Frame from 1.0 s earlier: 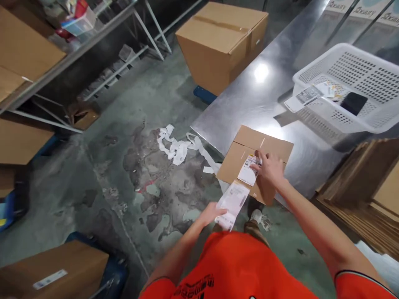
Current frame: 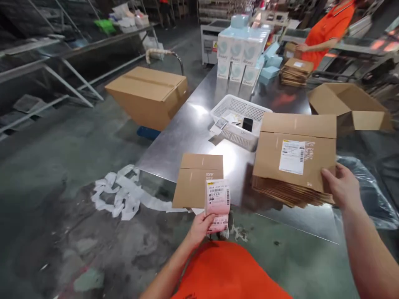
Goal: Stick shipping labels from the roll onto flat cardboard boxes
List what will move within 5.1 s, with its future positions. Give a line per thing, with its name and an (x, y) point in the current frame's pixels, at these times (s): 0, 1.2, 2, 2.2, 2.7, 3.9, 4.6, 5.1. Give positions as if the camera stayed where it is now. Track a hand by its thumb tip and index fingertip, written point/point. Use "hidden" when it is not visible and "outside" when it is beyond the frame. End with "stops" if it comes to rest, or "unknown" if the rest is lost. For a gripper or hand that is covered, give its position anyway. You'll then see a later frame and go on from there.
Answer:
strip of shipping labels: (218, 204) (182, 224) (187, 192) (211, 216) (209, 195) (191, 192) (168, 186) (189, 194)
flat cardboard box: (295, 152) (262, 158) (262, 158) hidden hidden hidden hidden hidden
flat cardboard box: (198, 179) (198, 179) (286, 150) (302, 144) (295, 156) stops
flat cardboard box: hidden hidden (197, 167) (197, 167) (197, 167) (197, 167) (197, 167) (226, 163)
white shipping label: (292, 157) hidden (283, 156) hidden hidden hidden hidden hidden
white shipping label: hidden (194, 182) (268, 157) (292, 148) (292, 158) hidden hidden hidden
white shipping label: hidden hidden hidden hidden hidden hidden (191, 171) (226, 165)
left hand: (216, 215)/(219, 214) (181, 231)/(180, 236) (189, 205)/(192, 206) (209, 217)/(209, 220) (210, 202)/(211, 206) (190, 200)/(190, 201) (172, 191)/(174, 189) (193, 202)/(197, 204)
right hand: (318, 169)/(319, 165) (197, 176)/(198, 164) unknown

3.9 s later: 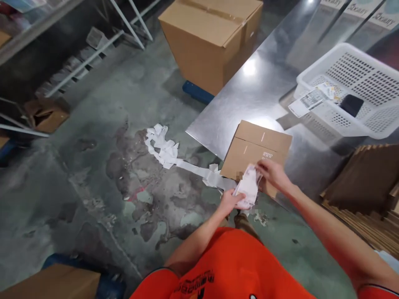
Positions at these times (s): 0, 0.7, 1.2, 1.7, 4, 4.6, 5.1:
strip of shipping labels: (247, 188) (221, 169) (253, 196) (289, 233) (272, 216) (238, 207) (228, 169)
flat cardboard box: (257, 155) (257, 155) (324, 175) outside outside hidden hidden
white shipping label: hidden (254, 164) (332, 187) outside hidden hidden hidden
left hand: (245, 195)/(243, 195) (226, 177)/(226, 174) (261, 212)/(257, 208) (287, 243)/(280, 236) (272, 219)/(266, 202) (239, 213)/(237, 211) (228, 175)/(230, 172)
right hand: (253, 168)/(253, 169) (248, 183)/(246, 172) unknown

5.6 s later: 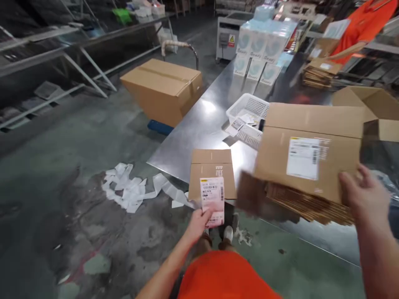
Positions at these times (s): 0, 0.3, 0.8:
strip of shipping labels: (213, 200) (237, 215) (221, 210)
flat cardboard box: (267, 164) (313, 161) (313, 161)
white shipping label: (271, 172) (340, 169) hidden
left hand: (213, 206)/(214, 211) (240, 223)/(238, 228) (221, 204)/(219, 205)

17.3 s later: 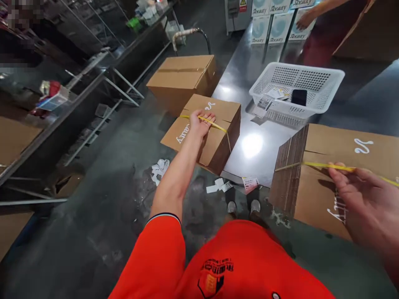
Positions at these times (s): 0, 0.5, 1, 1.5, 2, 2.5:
strip of shipping labels: (251, 184) (249, 180) (234, 198) (221, 215) (242, 223) (361, 172)
yellow-strapped bundle of flat boxes: hidden (343, 177) (325, 170) (266, 144) (280, 149) (274, 145)
left hand: (201, 111)/(203, 111) (250, 185)/(248, 189) (234, 207)/(236, 211) (214, 219)/(220, 219) (233, 221)/(237, 219) (323, 170)/(299, 166)

